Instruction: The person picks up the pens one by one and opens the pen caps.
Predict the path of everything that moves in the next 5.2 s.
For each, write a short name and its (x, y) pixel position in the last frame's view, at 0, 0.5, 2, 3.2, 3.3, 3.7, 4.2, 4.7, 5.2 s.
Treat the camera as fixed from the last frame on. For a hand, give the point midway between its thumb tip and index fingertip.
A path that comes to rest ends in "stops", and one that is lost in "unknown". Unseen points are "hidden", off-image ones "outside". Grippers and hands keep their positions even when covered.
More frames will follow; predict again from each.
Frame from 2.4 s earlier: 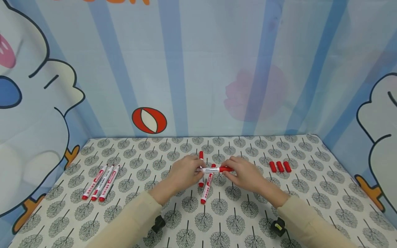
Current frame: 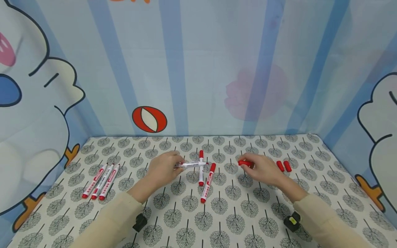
white marker pen with red end: (191, 165) (183, 163) (140, 163) (122, 175) (123, 176) (121, 177) (120, 178) (120, 177) (116, 182)
left hand: (185, 164) (176, 163) (140, 166) (125, 182) (125, 182) (124, 180) (122, 179) (121, 179) (126, 173)

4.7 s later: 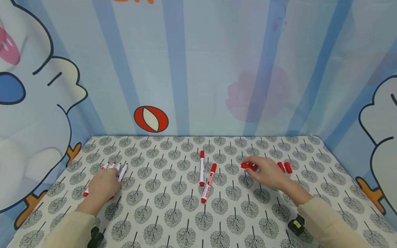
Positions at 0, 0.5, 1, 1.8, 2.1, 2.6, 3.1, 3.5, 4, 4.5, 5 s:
red pen cap: (247, 166) (251, 164) (256, 160) (272, 156) (279, 154) (292, 156) (295, 162) (295, 164) (295, 164) stops
left hand: (122, 178) (127, 172) (142, 166) (166, 167) (173, 167) (183, 165) (190, 166) (191, 166) (193, 166) (195, 165) (196, 164)
right hand: (240, 164) (242, 162) (248, 159) (264, 154) (271, 152) (283, 154) (287, 160) (289, 164) (288, 164) (289, 162) (288, 159)

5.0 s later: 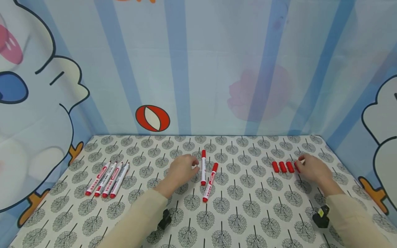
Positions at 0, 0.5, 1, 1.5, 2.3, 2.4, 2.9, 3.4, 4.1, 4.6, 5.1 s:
white marker pen with red end: (203, 171) (203, 171) (203, 170) (202, 169) (198, 165) (197, 165) (195, 161) (195, 159) (203, 165) (208, 168) (210, 170)
red pen cap: (203, 154) (203, 154) (204, 154) (204, 153) (206, 155) (206, 156) (206, 153) (208, 154) (220, 162) (225, 166) (226, 169)
right hand: (289, 158) (278, 153) (263, 152) (250, 154) (239, 158) (239, 159) (237, 159) (233, 160) (226, 160) (221, 163) (219, 168)

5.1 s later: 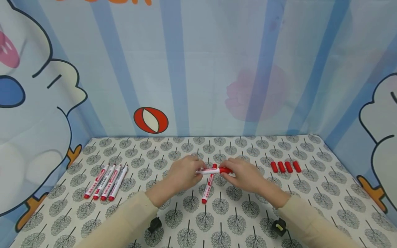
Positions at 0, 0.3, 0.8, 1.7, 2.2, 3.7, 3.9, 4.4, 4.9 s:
white marker pen with red end: (208, 171) (208, 171) (207, 172) (207, 171) (192, 166) (168, 160) (164, 158) (154, 158) (144, 159)
red pen cap: (225, 170) (226, 170) (226, 170) (227, 170) (242, 166) (246, 164) stops
left hand: (203, 169) (202, 169) (201, 170) (201, 169) (188, 165) (163, 161) (159, 160) (150, 162) (143, 162)
right hand: (218, 168) (218, 169) (218, 169) (218, 169) (231, 165) (238, 161) stops

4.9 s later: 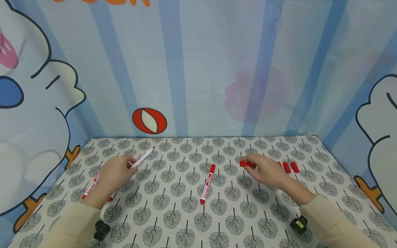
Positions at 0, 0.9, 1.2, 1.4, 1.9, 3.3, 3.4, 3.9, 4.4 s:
white marker pen with red end: (142, 159) (131, 169) (130, 175) (130, 175) (127, 177) (121, 187) stops
red pen cap: (246, 164) (246, 165) (247, 166) (246, 166) (247, 166) (250, 162) (251, 162) (256, 159) (264, 157)
left hand: (141, 163) (133, 177) (131, 182) (131, 183) (130, 181) (140, 170) (142, 170) (151, 169) (161, 170)
right hand: (238, 162) (239, 163) (239, 163) (238, 163) (239, 163) (242, 161) (243, 160) (248, 158) (255, 156)

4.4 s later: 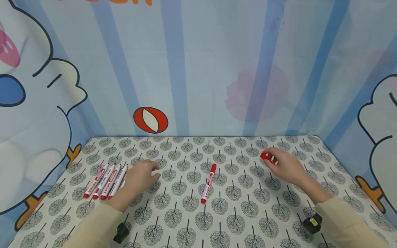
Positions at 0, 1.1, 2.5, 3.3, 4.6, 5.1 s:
red pen cap: (265, 156) (290, 153) (304, 163) (303, 165) hidden (304, 167)
left hand: (162, 169) (183, 167) (198, 171) (203, 173) (210, 180) (206, 182)
right hand: (257, 156) (280, 153) (296, 162) (298, 160) (263, 151) (251, 155)

